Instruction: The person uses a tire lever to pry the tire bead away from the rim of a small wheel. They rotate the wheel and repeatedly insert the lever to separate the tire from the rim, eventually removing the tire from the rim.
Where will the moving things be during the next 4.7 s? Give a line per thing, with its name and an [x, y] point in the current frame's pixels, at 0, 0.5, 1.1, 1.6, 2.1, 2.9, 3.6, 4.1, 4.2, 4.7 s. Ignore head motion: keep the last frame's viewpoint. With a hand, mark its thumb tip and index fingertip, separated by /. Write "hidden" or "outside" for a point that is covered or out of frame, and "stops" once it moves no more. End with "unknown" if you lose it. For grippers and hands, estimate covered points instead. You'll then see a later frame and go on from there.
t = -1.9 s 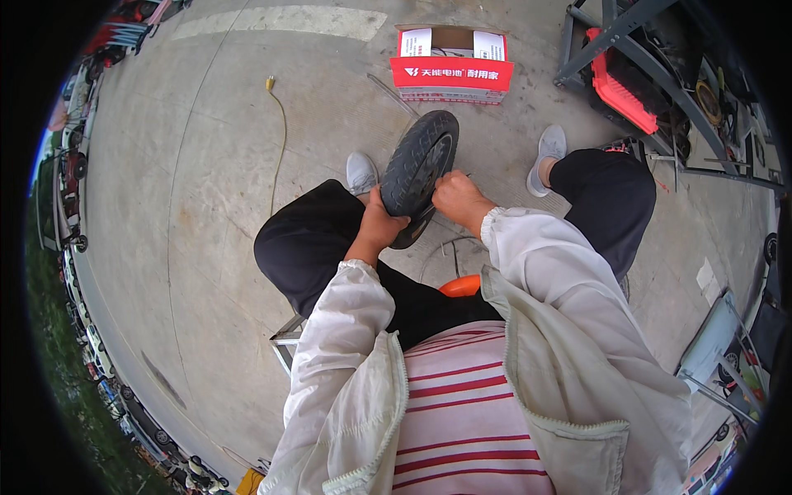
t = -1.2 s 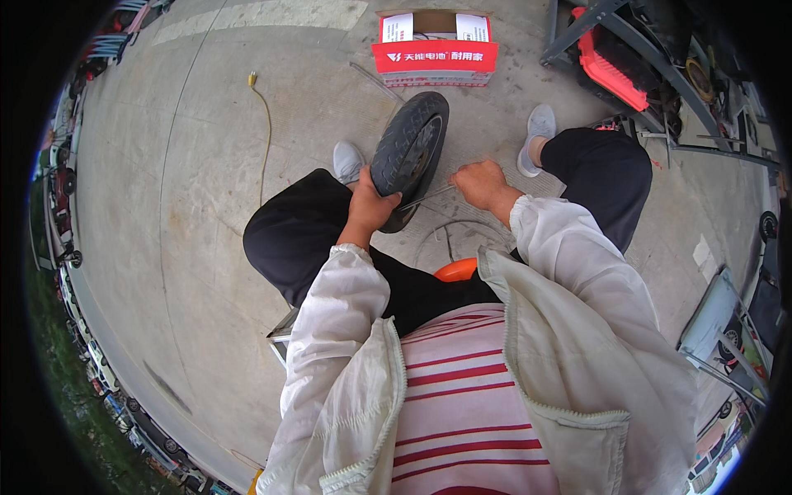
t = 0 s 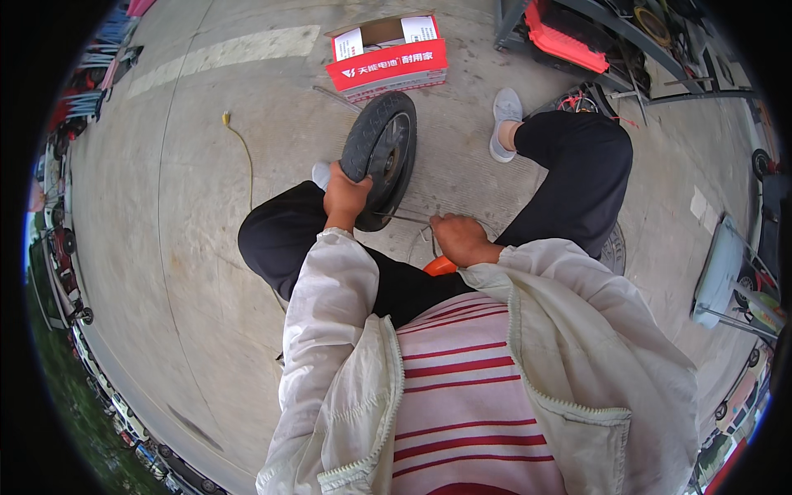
small wheel with black tire: [380, 158] [377, 155] [371, 156] [379, 146] [382, 171] [373, 162] [378, 165] [378, 197] [377, 202] [368, 168]
metal tire lever: [420, 220] [423, 221] [433, 224] [442, 212] [441, 209] [463, 210] [422, 145] [415, 154] [413, 156] [407, 164]
left hand: [370, 178]/[343, 165] [363, 170]/[337, 159] [359, 158]/[330, 163] [382, 167]/[352, 161] [385, 186]/[349, 174] [362, 164]/[337, 156] [375, 179]/[357, 159] [374, 185]/[360, 157] [372, 184]/[359, 156] [361, 188]/[351, 162]
right hand: [445, 237]/[441, 227] [443, 235]/[442, 226] [453, 239]/[452, 228] [462, 225]/[462, 219] [464, 218]/[471, 215] [488, 209]/[507, 217] [445, 150]/[456, 140] [390, 160]/[388, 153] [377, 157]/[374, 151] [427, 172]/[438, 158]

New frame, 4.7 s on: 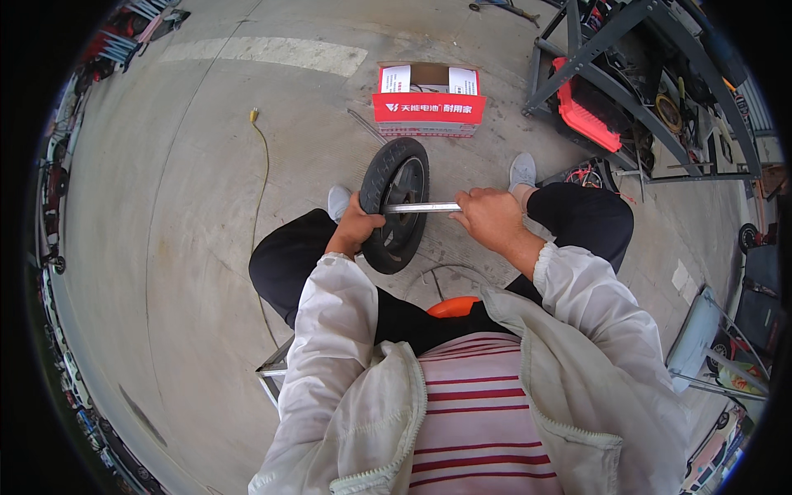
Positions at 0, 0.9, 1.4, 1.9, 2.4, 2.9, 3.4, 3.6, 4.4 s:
small wheel with black tire: [395, 203] [398, 203] [400, 203] [404, 208] [412, 207] [413, 213] [402, 207] [394, 209] [407, 220]
metal tire lever: [439, 208] [451, 190] [470, 218] [478, 238] [477, 190] [427, 206] [467, 205] [453, 213] [462, 216]
left hand: [384, 220]/[378, 193] [397, 228]/[370, 194] [399, 222]/[371, 188] [400, 201]/[374, 196] [416, 233]/[388, 193] [421, 240]/[393, 199] [390, 226]/[360, 189] [378, 228]/[349, 193] [403, 222]/[368, 205]
right hand: [456, 219]/[467, 208] [474, 185]/[473, 184] [488, 226]/[496, 220] [489, 248]/[499, 241] [493, 214]/[504, 212] [447, 224]/[456, 225] [475, 232]/[481, 243] stops

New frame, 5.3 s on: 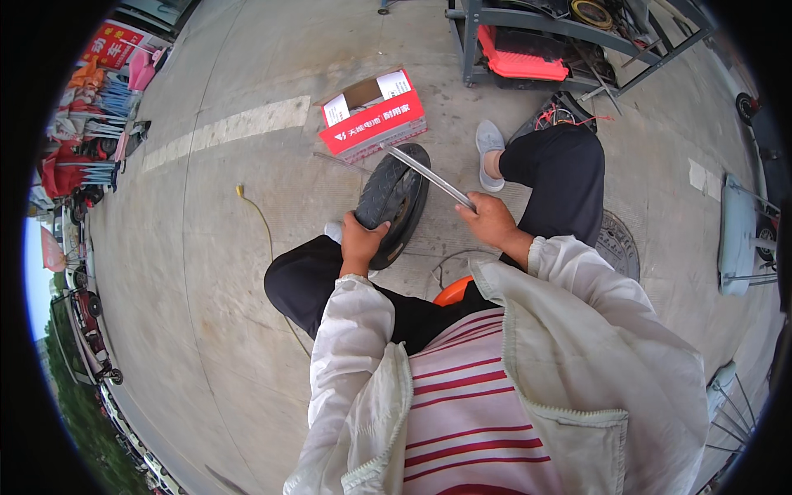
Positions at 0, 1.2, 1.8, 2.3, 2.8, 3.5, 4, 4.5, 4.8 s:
small wheel with black tire: [394, 203] [382, 208] [374, 200] [377, 208] [377, 206] [378, 199] [380, 196] [390, 206] [391, 216]
metal tire lever: [442, 184] [396, 210] [363, 227] [394, 215] [417, 219] [407, 213] [404, 185] [455, 153] [454, 166]
left hand: [380, 227]/[356, 212] [371, 228]/[354, 221] [364, 229]/[346, 222] [364, 231]/[347, 224] [361, 219]/[346, 218] [339, 207]/[343, 211] [359, 212]/[338, 202] [387, 221]/[356, 206] [391, 235]/[362, 216]
right hand: [460, 208]/[467, 205] [425, 210]/[413, 202] [393, 229]/[387, 219] [424, 220]/[417, 209] [438, 221]/[438, 220] [433, 205]/[432, 208] [422, 167]/[419, 167] [474, 149]/[472, 146] [474, 174]/[483, 166]

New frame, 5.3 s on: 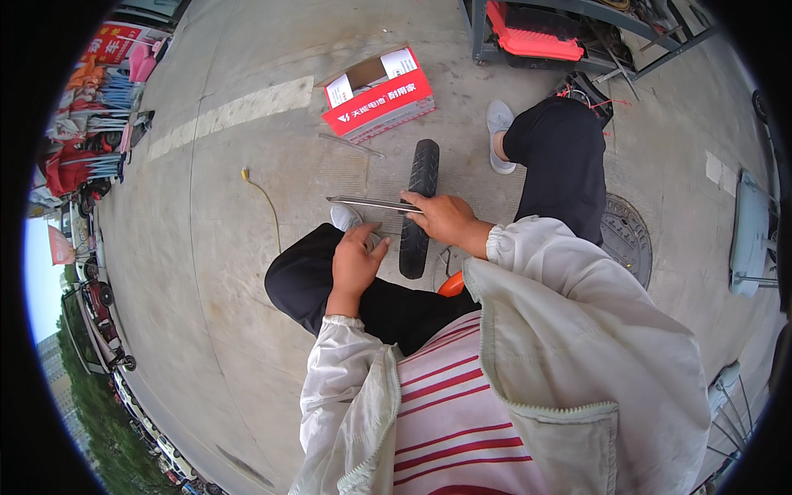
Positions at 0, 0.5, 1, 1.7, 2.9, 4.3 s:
small wheel with black tire: [420, 208] [421, 206] [421, 205] [423, 207] [419, 205] [396, 195]
metal tire lever: [389, 205] [392, 199] [397, 197] [401, 198] [380, 205] [347, 210]
left hand: [378, 238]/[365, 219] [329, 377]/[319, 396] [333, 365]/[325, 380] [342, 368]/[334, 380] [368, 341]/[350, 338] [384, 302]/[368, 295]
right hand: [414, 215]/[408, 194] [420, 212]/[414, 194] [423, 213]/[417, 193] [428, 212]/[423, 193] [402, 214]/[404, 203] [363, 214]/[367, 207]

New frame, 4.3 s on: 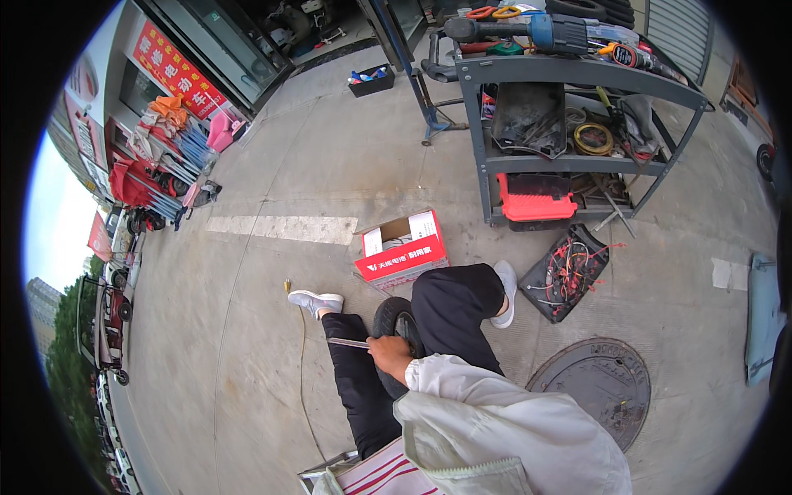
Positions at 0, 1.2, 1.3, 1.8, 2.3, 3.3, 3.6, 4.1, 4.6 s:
small wheel with black tire: [398, 340] [399, 342] [398, 345] [402, 354] [393, 358] [387, 348] [386, 349] [390, 350] [390, 375]
metal tire lever: [358, 344] [359, 347] [359, 350] [367, 352] [405, 337] [387, 349] [372, 350] hidden hidden
left hand: [374, 420]/[363, 412] [380, 437]/[373, 428] [381, 442]/[374, 435] [338, 485]/[339, 472] [385, 369]/[361, 359] [378, 363]/[354, 341] [375, 365]/[351, 339] [381, 359]/[366, 343] [383, 360]/[372, 348]
right hand: [369, 350]/[374, 345] [372, 353]/[377, 348] [372, 356]/[376, 349] [383, 360]/[379, 347] [421, 350]/[414, 335] [414, 358]/[409, 351] [399, 358]/[398, 351] [368, 359]/[365, 349] [366, 356]/[365, 347]

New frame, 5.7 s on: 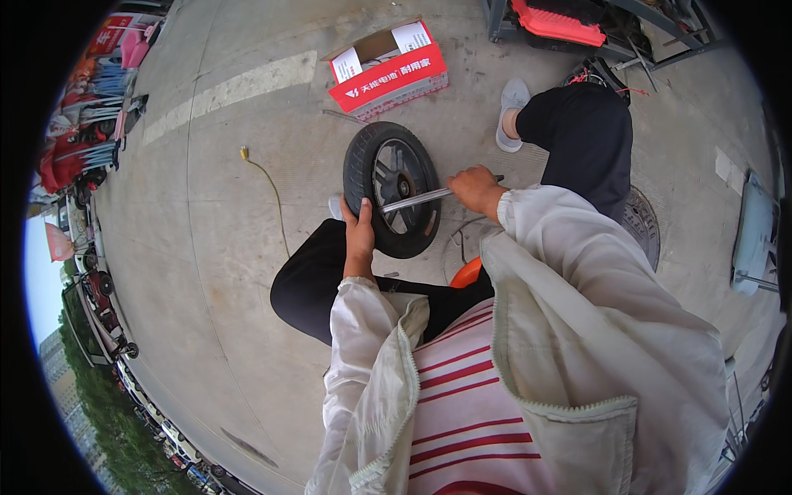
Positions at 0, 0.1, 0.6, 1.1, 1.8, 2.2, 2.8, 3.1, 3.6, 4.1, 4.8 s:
small wheel with black tire: [392, 189] [392, 189] [391, 183] [390, 176] [399, 198] [402, 206] [409, 231] [408, 228] [395, 204] [392, 202] [389, 202]
metal tire lever: [433, 194] [431, 196] [418, 191] [410, 130] [439, 173] [404, 204] [407, 198] [408, 195] [410, 191] [423, 185] [417, 201]
left hand: [366, 200]/[348, 194] [359, 201]/[347, 197] [350, 200]/[345, 196] [355, 189]/[347, 183] [387, 207]/[359, 209] [390, 222]/[367, 222] [393, 217]/[371, 209] [391, 218]/[369, 211] [379, 220]/[362, 221] [372, 219]/[354, 214] [346, 209]/[340, 211]
right hand: [461, 190]/[459, 189] [459, 191]/[458, 191] [443, 176]/[444, 179] [416, 115]/[412, 115] [471, 175]/[457, 166] [438, 199]/[433, 191] [384, 215]/[375, 203] [384, 212]/[375, 201] [436, 186]/[430, 181] [443, 187]/[429, 178] [442, 201]/[439, 194]

